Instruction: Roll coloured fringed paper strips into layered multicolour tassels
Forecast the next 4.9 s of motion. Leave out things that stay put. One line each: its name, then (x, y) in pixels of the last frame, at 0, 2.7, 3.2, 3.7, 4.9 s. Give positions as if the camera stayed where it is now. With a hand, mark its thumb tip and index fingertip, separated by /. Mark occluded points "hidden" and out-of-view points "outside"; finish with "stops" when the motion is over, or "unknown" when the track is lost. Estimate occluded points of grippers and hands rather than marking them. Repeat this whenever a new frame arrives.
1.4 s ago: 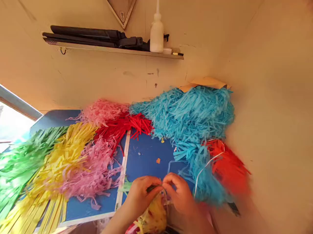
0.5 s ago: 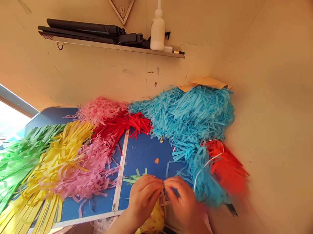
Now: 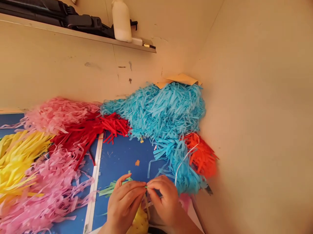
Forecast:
green and yellow paper tassel bundle: (136, 213) hidden hidden hidden (137, 230)
white ribbon string: (184, 158) (181, 158) (182, 157) (163, 181) (152, 187)
right hand: (150, 187)/(147, 190) (196, 132)/(194, 132) (201, 133)/(199, 138) (168, 177)/(163, 185) (152, 192)/(151, 203)

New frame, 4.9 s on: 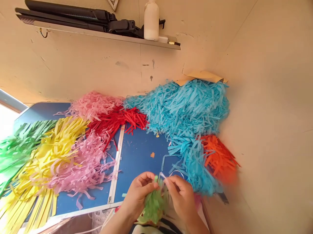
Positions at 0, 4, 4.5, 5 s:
green and yellow paper tassel bundle: (154, 207) hidden hidden (140, 207)
orange fringed paper strip: hidden (214, 152) (219, 153) (234, 141)
right hand: (167, 180)/(166, 189) (222, 153)/(218, 156) (234, 150)/(229, 149) (248, 119)/(242, 118)

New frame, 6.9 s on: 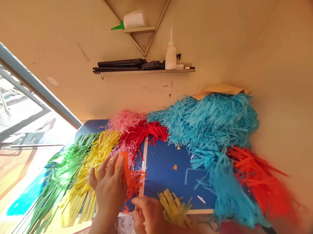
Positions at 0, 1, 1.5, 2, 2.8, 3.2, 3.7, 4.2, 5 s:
orange fringed paper strip: (129, 175) (133, 177) (144, 173) (182, 177) (172, 176) (172, 177) (171, 177) (173, 175) (171, 172)
left hand: (120, 172)/(125, 158) (127, 175)/(132, 161) (130, 187)/(136, 166) (162, 180)/(167, 173) (165, 179)/(167, 182) (162, 174)/(163, 177) (162, 173)/(160, 178) (164, 173)/(165, 172) (162, 175)/(166, 174)
right hand: (133, 207)/(129, 196) (129, 200)/(126, 184) unknown

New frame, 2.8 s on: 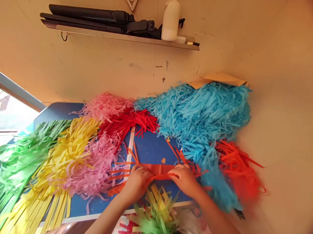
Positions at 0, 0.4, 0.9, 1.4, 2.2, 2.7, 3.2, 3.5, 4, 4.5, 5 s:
orange fringed paper strip: (159, 172) (159, 172) (158, 172) (161, 170) (159, 168) (158, 167) stops
left hand: (152, 176)/(154, 179) (149, 170)/(150, 172) (149, 169)/(147, 173) (152, 169)/(153, 167) (149, 171)/(153, 170) (149, 166)/(148, 171) (149, 165)/(149, 166) (153, 172)/(154, 170) (150, 167)/(154, 168) (151, 164)/(151, 167) (153, 165)/(157, 166)
right hand: (171, 174)/(167, 176) (169, 169)/(172, 175) (166, 167)/(170, 171) (171, 163)/(173, 161) (169, 168)/(167, 169) (168, 164)/(170, 168) (168, 163)/(168, 162) (163, 169)/(164, 170) (163, 165)/(164, 165) (168, 161)/(170, 164) (165, 164)/(165, 165)

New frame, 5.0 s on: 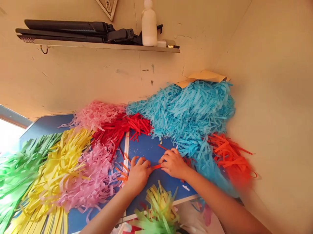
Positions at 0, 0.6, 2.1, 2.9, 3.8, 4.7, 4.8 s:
orange fringed paper strip: (156, 167) (155, 166) (156, 165) (157, 217) (116, 224) (154, 192) (155, 192)
left hand: (150, 168)/(154, 168) (152, 166)/(153, 169) (154, 166)/(155, 169) (152, 201)/(157, 196) (123, 189)/(126, 192) (155, 189)/(157, 192) (156, 191)/(156, 188)
right hand: (162, 165)/(162, 166) (159, 165)/(159, 166) (158, 164)/(159, 167) (154, 194)/(154, 193) (136, 174)/(132, 174) (160, 187)/(158, 189) (162, 188)/(159, 190)

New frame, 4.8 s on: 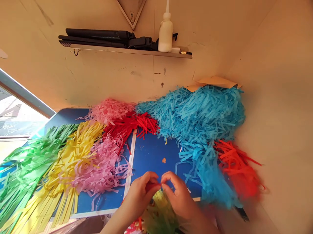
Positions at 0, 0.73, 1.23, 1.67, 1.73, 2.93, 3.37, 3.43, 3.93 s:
green and yellow paper tassel bundle: (159, 215) (159, 215) (159, 215) (159, 215) (159, 215) (161, 199) (170, 228) (170, 226) (167, 227)
white ribbon string: hidden hidden hidden hidden (186, 196) outside (178, 200) (173, 193) (166, 187)
orange fringed paper strip: (157, 186) (153, 192) (153, 192) (151, 188) (153, 187) (154, 199) (163, 214) (160, 211) (156, 209)
left hand: (159, 185)/(159, 182) (164, 190)/(165, 190) (165, 188)/(167, 190) (172, 192)/(174, 194) (175, 193)/(175, 193) (180, 216)/(179, 223) (170, 189)/(169, 185) (167, 187)/(166, 185) (165, 186)/(162, 187)
right hand: (164, 183)/(161, 185) (166, 186)/(164, 190) (171, 186)/(168, 188) (179, 189)/(176, 190) (187, 192)/(184, 193) unknown

